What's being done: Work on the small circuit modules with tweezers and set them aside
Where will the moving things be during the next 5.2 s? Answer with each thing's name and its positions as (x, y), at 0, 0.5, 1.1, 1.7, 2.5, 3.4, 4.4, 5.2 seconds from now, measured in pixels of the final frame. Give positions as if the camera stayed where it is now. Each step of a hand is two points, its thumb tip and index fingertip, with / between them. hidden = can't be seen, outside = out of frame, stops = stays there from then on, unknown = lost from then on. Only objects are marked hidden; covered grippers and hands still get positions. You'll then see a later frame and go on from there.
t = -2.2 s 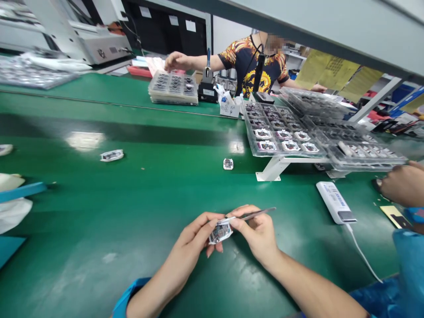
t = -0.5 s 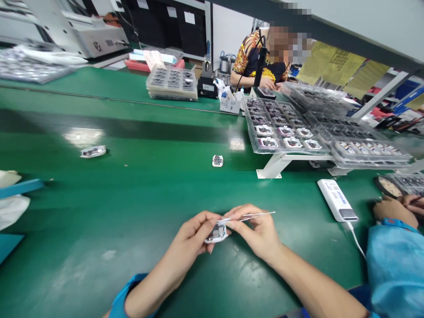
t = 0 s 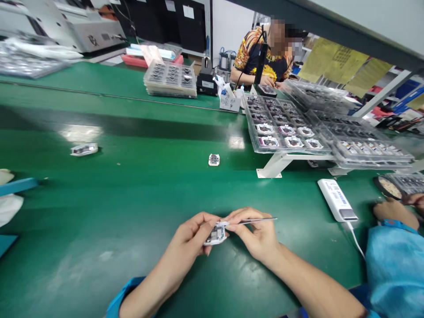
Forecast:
metal tweezers: (250, 221) (252, 217) (249, 216) (254, 214) (248, 226) (259, 209) (252, 214) (251, 216)
small white circuit module: (216, 234) (218, 231) (220, 230) (217, 218) (170, 151) (134, 157) stops
small white circuit module: (214, 160) (214, 160) (214, 160) (214, 160) (197, 158) (220, 231) (218, 227) (220, 230)
left hand: (222, 219)/(222, 229) (224, 223)/(224, 223) (222, 219)/(224, 223) (224, 220)/(219, 211) (204, 165)/(198, 156) (223, 213)/(219, 212) (229, 223)/(227, 213) (231, 227)/(228, 214)
right hand: (228, 225)/(228, 226) (230, 223)/(232, 223) (230, 221)/(230, 221) (234, 216)/(234, 214) (230, 227)/(226, 227) (242, 210)/(243, 209) (233, 218)/(235, 218) (231, 222)/(233, 222)

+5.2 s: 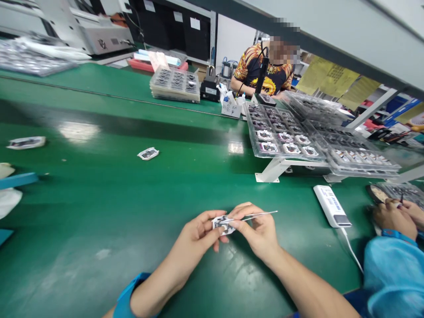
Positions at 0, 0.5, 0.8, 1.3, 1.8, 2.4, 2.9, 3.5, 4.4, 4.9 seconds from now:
left hand: (230, 227)/(228, 215) (225, 219)/(227, 215) (222, 218)/(224, 216) (228, 223)/(225, 217) (229, 225)/(226, 216) (229, 226)/(226, 216) (227, 222)/(226, 216) (226, 219)/(224, 216) (222, 218)/(226, 218) (222, 222)/(228, 220)
right hand: (231, 221)/(233, 222) (232, 219)/(233, 217) (234, 215)/(236, 215) (235, 212)/(238, 211) (234, 214)/(239, 213) (235, 214)/(239, 213) (234, 216)/(238, 216) (232, 215)/(234, 217) stops

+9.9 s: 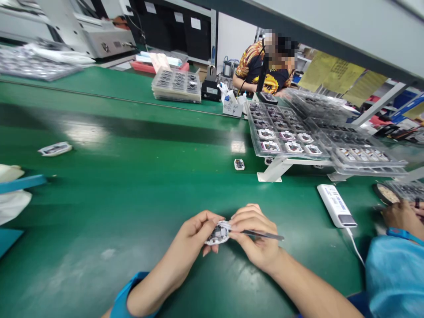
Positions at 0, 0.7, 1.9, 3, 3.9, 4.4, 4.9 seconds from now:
metal tweezers: (256, 234) (253, 218) (253, 219) (251, 220) (253, 218) (249, 219) (247, 214)
small white circuit module: (219, 233) (219, 235) (222, 230) (192, 161) (176, 150) stops
small white circuit module: (239, 164) (239, 164) (239, 164) (239, 164) (222, 165) (223, 226) (224, 231)
left hand: (224, 217)/(223, 225) (226, 219)/(224, 231) (225, 222)/(228, 225) (194, 165)/(194, 161) (218, 173)/(219, 161) (225, 233)/(223, 208) (234, 240)/(229, 219)
right hand: (232, 233)/(230, 234) (233, 222)/(233, 223) (233, 222)/(233, 223) (232, 222)/(232, 222) (236, 219)/(235, 216) (231, 225)/(230, 222) (231, 218)/(231, 219)

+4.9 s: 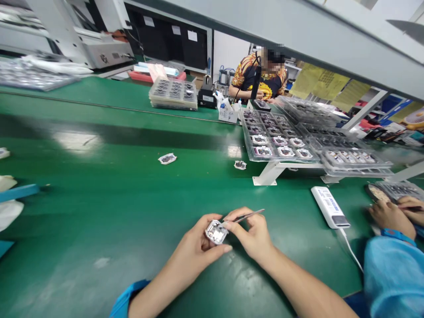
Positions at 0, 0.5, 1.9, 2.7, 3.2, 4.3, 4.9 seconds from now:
small white circuit module: (217, 232) (216, 229) (218, 224) (219, 226) stops
left hand: (229, 243)/(224, 223) (217, 223)/(217, 220) (224, 228)/(221, 221) (219, 224)/(222, 222) (221, 226)/(222, 222) (218, 223)/(223, 224) (221, 231)/(226, 224)
right hand: (226, 222)/(225, 222) (231, 216)/(233, 216) (230, 217)/(233, 216) (230, 218)/(234, 216) (229, 220)/(232, 219) stops

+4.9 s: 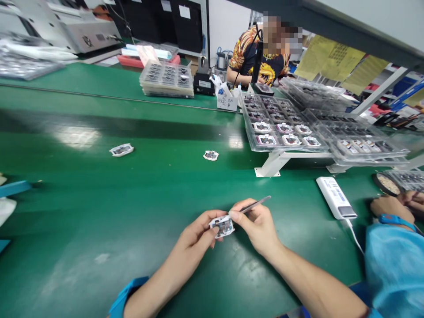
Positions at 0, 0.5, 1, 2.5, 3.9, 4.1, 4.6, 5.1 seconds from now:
metal tweezers: (248, 208) (249, 212) (248, 213) (252, 236) (248, 215) (248, 217) (246, 221) (249, 212)
small white circuit module: (222, 226) (220, 228) (220, 230) (213, 232) (216, 233) (215, 232) (214, 230) (217, 226)
left hand: (223, 226)/(228, 218) (222, 227)/(230, 219) (221, 229)/(229, 221) (218, 215)/(219, 223) (222, 218)/(222, 226) (222, 217)/(222, 225) (220, 218)/(222, 223) (226, 232)/(223, 216)
right hand: (229, 213)/(233, 213) (229, 218)/(232, 218) (227, 221)/(230, 222) (227, 234)/(223, 238) (228, 221)/(229, 223) (227, 222)/(227, 223) (227, 224)/(226, 227) (230, 217)/(230, 218)

